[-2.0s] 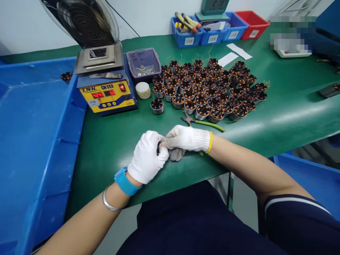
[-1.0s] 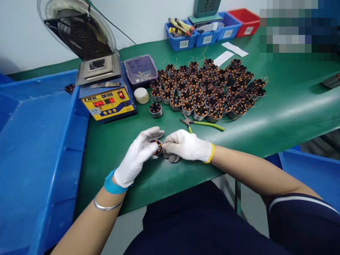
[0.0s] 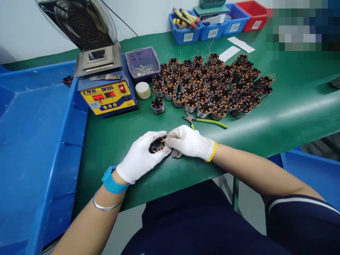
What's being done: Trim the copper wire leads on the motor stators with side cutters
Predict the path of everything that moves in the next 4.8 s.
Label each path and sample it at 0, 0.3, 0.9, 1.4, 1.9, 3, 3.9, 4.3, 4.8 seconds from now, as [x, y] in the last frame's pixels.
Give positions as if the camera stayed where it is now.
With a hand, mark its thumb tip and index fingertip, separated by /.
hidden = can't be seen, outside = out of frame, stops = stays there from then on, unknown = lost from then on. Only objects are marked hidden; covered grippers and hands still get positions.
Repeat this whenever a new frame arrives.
copper-wound motor stator: [158, 146] [160, 145] [157, 155] [161, 155] [162, 156] [159, 144] [156, 140] stops
green-handled side cutters: [197, 122] [197, 122] [197, 122] [197, 122] [197, 122] [195, 126] [201, 135] [201, 130] [173, 156]
left hand: [171, 148]/[166, 134] [158, 134]/[159, 131] [152, 151]/[145, 161] [162, 164]/[158, 175] [153, 154]/[149, 163] [166, 152]/[158, 134] [154, 142]/[154, 142] [156, 139]/[156, 143] [157, 138]/[157, 142]
right hand: [165, 142]/[168, 149] [168, 143]/[170, 150] [169, 148]/[173, 156] [169, 145]/[174, 153] [169, 147]/[173, 155] [195, 136]/[198, 123] [213, 147]/[205, 129] [208, 140]/[202, 122] [175, 172]/[162, 147]

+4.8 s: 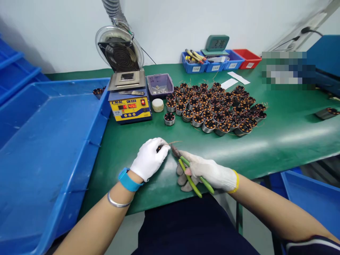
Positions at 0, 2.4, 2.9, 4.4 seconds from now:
copper-wound motor stator: [160, 149] [309, 97] stops
copper-wound motor stator: [242, 130] [250, 125] [169, 171] [168, 154]
green-handled side cutters: [183, 161] [213, 143] stops
left hand: [167, 146]/[167, 150] [166, 139]/[162, 136] [161, 183]/[163, 143] [177, 161]/[163, 129]
right hand: [184, 176]/[171, 155] [238, 130]/[255, 116] [164, 182]/[163, 153] [174, 148]/[173, 146]

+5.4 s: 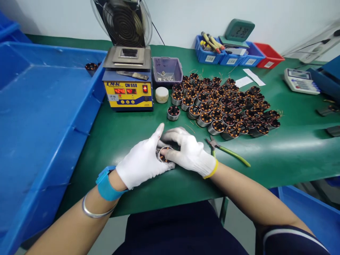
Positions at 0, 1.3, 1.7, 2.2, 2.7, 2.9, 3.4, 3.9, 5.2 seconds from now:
copper-wound motor stator: [165, 154] [166, 155] [166, 155] [168, 156] [171, 158] [171, 156] [169, 156] [171, 152] [168, 154]
left hand: [173, 163]/[162, 123] [175, 158]/[176, 147] [175, 159]/[173, 143] [170, 158]/[174, 153] [174, 157]/[175, 157] [172, 157]/[174, 156] [175, 165]/[177, 144] [175, 151]/[173, 136] [177, 162]/[175, 136]
right hand: [167, 149]/[166, 141] [183, 156]/[181, 159] [175, 161]/[177, 155] [181, 154]/[188, 165] [178, 162]/[181, 158] [170, 161]/[179, 162] [174, 158]/[177, 163] [178, 155]/[177, 160] [178, 151]/[178, 156]

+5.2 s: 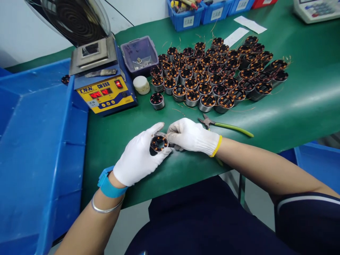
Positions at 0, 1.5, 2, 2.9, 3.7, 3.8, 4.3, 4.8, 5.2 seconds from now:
copper-wound motor stator: [159, 145] [163, 146] [162, 144] [156, 142] [157, 158] [160, 153] [156, 144] [151, 144] [148, 143]
green-handled side cutters: [214, 125] [214, 125] [214, 125] [214, 125] [214, 125] [214, 125] [214, 125] [214, 125] [207, 128]
left hand: [169, 149]/[161, 124] [172, 149]/[167, 134] [161, 139]/[163, 135] [162, 170]/[161, 146] [168, 166]/[171, 142] [171, 159]/[171, 139] [167, 147]/[159, 129] [157, 145]/[156, 143] [157, 141]/[156, 145]
right hand: [169, 138]/[171, 143] [167, 144]/[173, 149] [170, 146]/[173, 149] [165, 146]/[176, 152] [169, 155]/[179, 159] [169, 150]/[175, 156] [167, 139]/[163, 137] [214, 149]/[224, 122] [203, 157]/[211, 123]

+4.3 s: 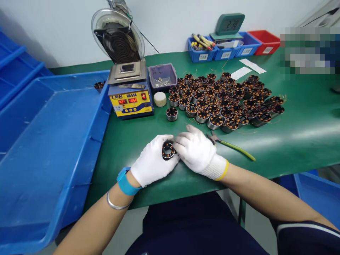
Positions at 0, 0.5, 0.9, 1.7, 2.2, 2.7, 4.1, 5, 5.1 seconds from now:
copper-wound motor stator: [168, 150] [165, 149] [158, 147] [163, 147] [165, 149] outside stops
copper-wound motor stator: [230, 125] [230, 125] [230, 125] [230, 125] [230, 125] [230, 125] [235, 124] [187, 159] [186, 159]
green-handled side cutters: [220, 143] [220, 143] [213, 143] [191, 164] [185, 162] [188, 153] [199, 148] stops
left hand: [177, 155]/[172, 137] [168, 152]/[167, 149] [169, 147]/[167, 151] [171, 147]/[170, 151] [170, 147]/[169, 151] [155, 130]/[159, 130] [173, 140]/[168, 137] [185, 169]/[187, 139] [186, 168]/[188, 140]
right hand: [178, 148]/[174, 145] [218, 163]/[229, 140] [208, 170]/[217, 140] [200, 178]/[183, 153] [188, 179]/[174, 154] [192, 166]/[184, 147] [227, 132]/[228, 127] [205, 160]/[198, 144] [205, 162]/[198, 144]

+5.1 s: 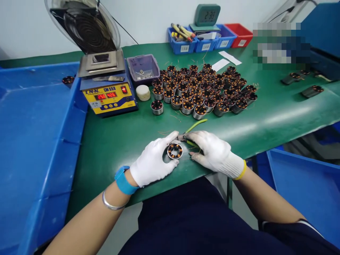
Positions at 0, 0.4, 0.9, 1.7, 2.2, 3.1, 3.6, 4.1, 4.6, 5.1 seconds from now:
copper-wound motor stator: [174, 151] [168, 151] [167, 152] [164, 154] [164, 152] [165, 150] [172, 154] [173, 158] [177, 159] [178, 159]
left hand: [175, 159]/[175, 132] [176, 159]/[171, 129] [177, 160]/[169, 128] [174, 160]/[168, 127] [174, 159]/[166, 126] [172, 159]/[168, 130] [183, 162]/[174, 148] [179, 160]/[179, 150] [176, 159]/[178, 158] [178, 159]/[178, 160]
right hand: [193, 151]/[185, 135] [186, 166]/[187, 125] [193, 166]/[198, 166] [174, 148]/[182, 147] [178, 145]/[184, 142] [177, 153]/[172, 152] [182, 155]/[180, 160] [185, 156]/[183, 161] [191, 160]/[191, 164] [176, 164]/[183, 165]

